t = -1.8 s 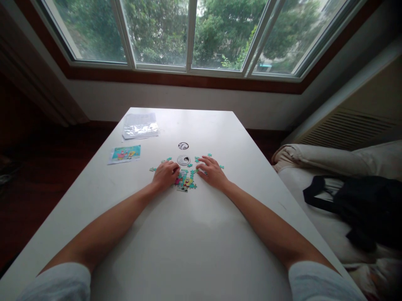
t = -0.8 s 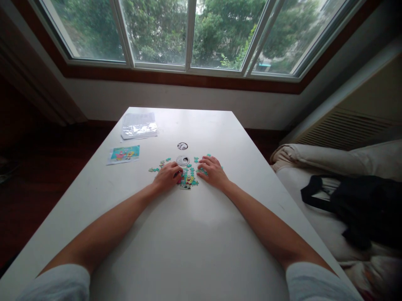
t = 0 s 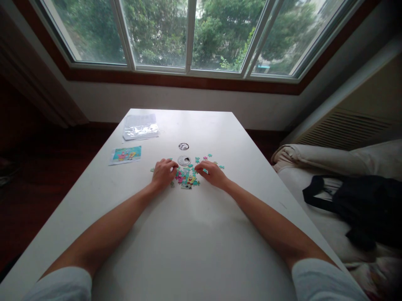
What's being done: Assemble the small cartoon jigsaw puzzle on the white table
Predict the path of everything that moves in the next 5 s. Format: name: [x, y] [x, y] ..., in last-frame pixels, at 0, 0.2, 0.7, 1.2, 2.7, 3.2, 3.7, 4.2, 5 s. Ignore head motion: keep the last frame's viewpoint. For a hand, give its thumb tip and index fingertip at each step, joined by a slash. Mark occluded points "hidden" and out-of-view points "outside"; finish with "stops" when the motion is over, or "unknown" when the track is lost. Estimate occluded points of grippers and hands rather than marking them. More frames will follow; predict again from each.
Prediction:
left hand: [176, 168]/[178, 169] [177, 170]/[178, 170] [177, 170]/[177, 169] [179, 173]/[177, 170] [182, 176]/[185, 175] [180, 175]/[182, 174] [187, 185]/[191, 177] [187, 189]/[193, 179] [188, 189]/[192, 181]
right hand: [199, 171]/[196, 172] [195, 168]/[191, 165] [185, 165]/[182, 165] [184, 167]/[181, 168] [196, 159]/[194, 160] [195, 170]/[194, 168] [197, 169]/[194, 168] [197, 170]/[197, 168] [193, 163]/[188, 160]

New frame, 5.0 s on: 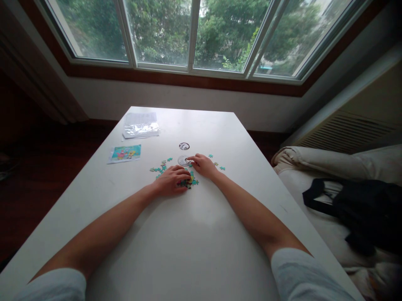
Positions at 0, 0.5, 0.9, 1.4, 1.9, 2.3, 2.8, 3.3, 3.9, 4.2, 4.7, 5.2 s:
left hand: [187, 189]/[192, 181] [187, 189]/[191, 181] [187, 189]/[192, 181] [185, 181]/[188, 179] [180, 174]/[183, 173] [180, 175]/[184, 172] [180, 174]/[182, 170] [180, 174]/[182, 170] [180, 174]/[182, 170] [180, 174]/[182, 170] [179, 174]/[182, 170] [180, 172]/[182, 173]

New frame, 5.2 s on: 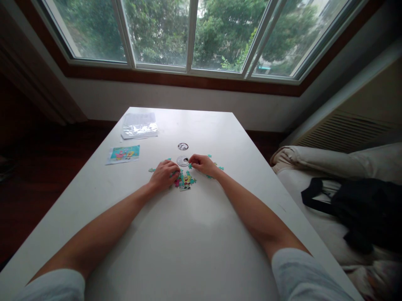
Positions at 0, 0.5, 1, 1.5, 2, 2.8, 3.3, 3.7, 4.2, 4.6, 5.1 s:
right hand: [193, 165]/[190, 164] [211, 150]/[210, 151] [212, 166]/[210, 168] [207, 169]/[203, 166] [215, 165]/[209, 165] [208, 170]/[202, 170] [213, 176]/[212, 176] [211, 176]/[211, 173] [217, 168]/[214, 169] [209, 171]/[210, 170] [211, 170]/[210, 169]

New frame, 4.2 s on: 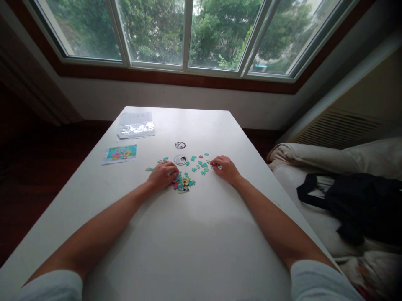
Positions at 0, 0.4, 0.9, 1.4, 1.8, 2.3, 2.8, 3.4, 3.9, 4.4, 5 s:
left hand: [177, 173]/[179, 174] [177, 173]/[179, 174] [177, 173]/[179, 175] [177, 173]/[179, 174] [177, 173]/[179, 175] [177, 174]/[180, 175] [152, 155]/[157, 154] [157, 154]/[163, 155] [156, 159]/[159, 158] [159, 171]/[161, 169] [163, 168]/[164, 167]
right hand: [214, 166]/[211, 167] [206, 170]/[208, 169] [208, 168]/[207, 167] [212, 165]/[207, 165] stops

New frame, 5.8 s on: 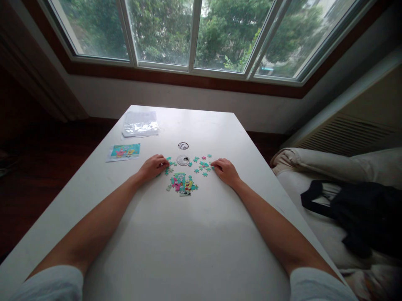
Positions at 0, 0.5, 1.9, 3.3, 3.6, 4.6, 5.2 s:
partly assembled cartoon jigsaw section: [183, 185] [183, 185] [183, 185] [186, 184] [186, 182] [188, 179] [188, 178]
teal patterned jigsaw piece: [170, 170] [171, 171] [185, 170] [196, 173] [197, 171] [193, 174] [192, 173]
left hand: [167, 166]/[169, 167] [168, 170]/[171, 169] [186, 169]/[183, 167] [189, 183]/[189, 182] [189, 184]/[191, 181] [187, 181]/[190, 176] [188, 181]/[190, 176]
right hand: [216, 167]/[211, 167] [215, 166]/[211, 167] [195, 176]/[192, 178] [198, 174]/[199, 175] [200, 173]/[200, 173] [197, 175]/[194, 175] [196, 175]/[195, 176]

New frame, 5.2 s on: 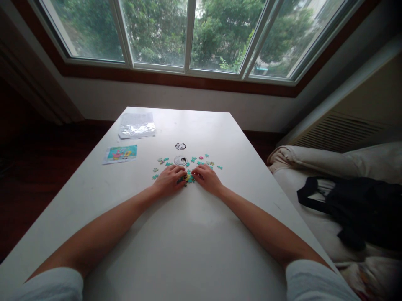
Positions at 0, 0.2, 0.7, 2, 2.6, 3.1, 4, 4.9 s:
left hand: [186, 181]/[188, 176] [186, 181]/[188, 176] [186, 181]/[188, 176] [186, 181]/[189, 177] [186, 181]/[191, 179] [185, 181]/[191, 179] [179, 173]/[183, 173] [172, 171]/[180, 171]
right hand: [193, 175]/[192, 176] [191, 179]/[192, 176] [193, 177]/[192, 176] [193, 176]/[192, 175] [195, 177]/[192, 179] [194, 177]/[192, 179] [204, 165]/[202, 164] [202, 168]/[203, 167]

